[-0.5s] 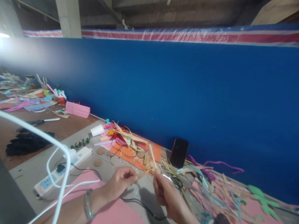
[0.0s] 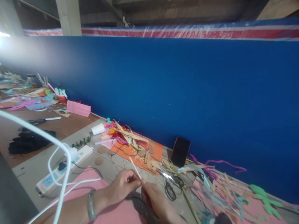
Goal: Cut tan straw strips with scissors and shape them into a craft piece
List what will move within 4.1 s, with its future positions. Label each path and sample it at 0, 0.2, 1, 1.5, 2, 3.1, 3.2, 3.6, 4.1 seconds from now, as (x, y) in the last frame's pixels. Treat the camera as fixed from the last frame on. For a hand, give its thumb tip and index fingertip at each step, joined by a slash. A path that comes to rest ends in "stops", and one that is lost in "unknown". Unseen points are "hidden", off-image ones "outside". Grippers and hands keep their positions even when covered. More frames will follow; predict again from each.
long pale straw stick: (138, 173) (148, 168) (139, 173) (141, 172) (147, 169) (163, 161) (162, 162) (158, 164) (153, 165)
short tan straw strip: (142, 181) (144, 180) (142, 181) (146, 178) (144, 179) (129, 155) (124, 152) hidden hidden
left hand: (142, 180)/(138, 186) (142, 179)/(137, 183) (142, 180)/(138, 185) (142, 178)/(138, 184) (141, 178)/(137, 183) (126, 156)/(124, 160) (120, 153)/(120, 156) (114, 157)/(115, 159) (114, 158)/(115, 162)
right hand: (142, 178)/(147, 201) (151, 172)/(155, 194) (144, 176)/(148, 201) (144, 176)/(147, 194) (150, 173)/(153, 195) (162, 165)/(165, 184) (161, 165)/(164, 184) (157, 167)/(161, 186) (153, 169)/(157, 188)

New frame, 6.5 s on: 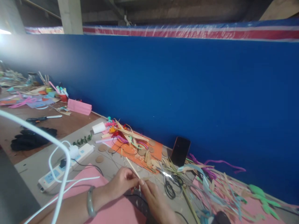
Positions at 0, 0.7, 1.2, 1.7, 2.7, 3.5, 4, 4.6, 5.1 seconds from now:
long pale straw stick: (136, 174) (148, 168) (140, 171) (138, 172) (138, 172) (156, 163) (138, 173) (140, 171) (155, 165)
short tan straw strip: (141, 182) (144, 177) (143, 180) (141, 181) (141, 181) (142, 172) (141, 180) (142, 181) (141, 178)
left hand: (143, 180)/(139, 188) (140, 176)/(138, 182) (143, 180)/(139, 187) (142, 179)/(139, 183) (142, 177)/(138, 183) (141, 173)/(137, 180) (145, 181)/(140, 187) (143, 179)/(138, 185) (141, 178)/(137, 183)
right hand: (141, 180)/(138, 193) (151, 170)/(155, 191) (142, 177)/(144, 194) (141, 176)/(145, 194) (139, 180)/(141, 195) (158, 167)/(159, 187) (141, 178)/(147, 199) (141, 179)/(145, 193) (156, 171)/(157, 192)

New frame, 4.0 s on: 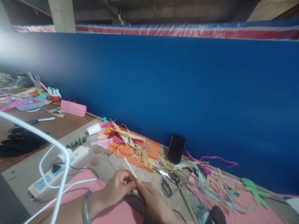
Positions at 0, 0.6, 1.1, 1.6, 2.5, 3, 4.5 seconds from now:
long pale straw stick: (134, 174) (136, 171) (151, 164) (144, 162) (140, 165) (156, 152) hidden
short tan straw strip: (137, 180) (139, 181) (137, 178) (139, 171) (137, 173) (135, 179) (139, 182)
left hand: (141, 181)/(137, 188) (139, 179)/(135, 185) (137, 178)/(133, 183) (136, 173)/(134, 179) (135, 174)/(132, 180) (135, 179)/(132, 181) (134, 183)/(133, 187)
right hand: (137, 178)/(143, 199) (137, 179)/(142, 193) (152, 170)/(153, 191) (144, 169)/(149, 176) (144, 168)/(146, 187) (163, 158)/(160, 158) unknown

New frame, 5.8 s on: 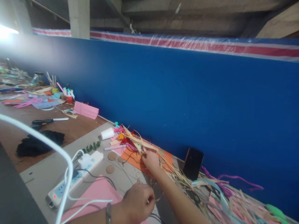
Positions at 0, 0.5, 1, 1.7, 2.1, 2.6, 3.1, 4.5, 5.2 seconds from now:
short tan straw strip: hidden hidden hidden hidden hidden outside (152, 189) (149, 176) hidden
left hand: (150, 201)/(152, 203) (151, 201)/(153, 203) (151, 201)/(153, 202) (153, 206)/(155, 207) (155, 212)/(157, 214) (152, 221)/outside (149, 191)/(147, 197) (147, 177)/(143, 181) (153, 191)/(151, 196)
right hand: (145, 155)/(144, 157) (136, 159)/(141, 159) (138, 162)/(138, 160) (137, 166)/(135, 164) (139, 167)/(138, 168) (155, 183)/(153, 184) (176, 213)/(171, 215) (161, 192)/(153, 185) (172, 199)/(165, 192)

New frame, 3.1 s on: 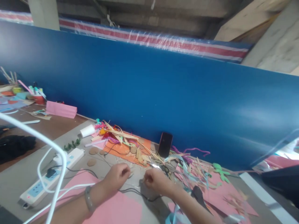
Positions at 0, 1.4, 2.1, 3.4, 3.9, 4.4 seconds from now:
short tan straw strip: (131, 169) (129, 160) hidden hidden hidden hidden
left hand: (129, 171)/(128, 176) (126, 160)/(124, 164) (131, 170)/(131, 174) (133, 175)/(133, 178) (136, 167)/(137, 167) (172, 214)/(170, 192)
right hand: (151, 182)/(147, 185) (139, 170)/(133, 166) (148, 173)/(143, 170) (150, 174)/(146, 170) outside (157, 150)/(153, 147)

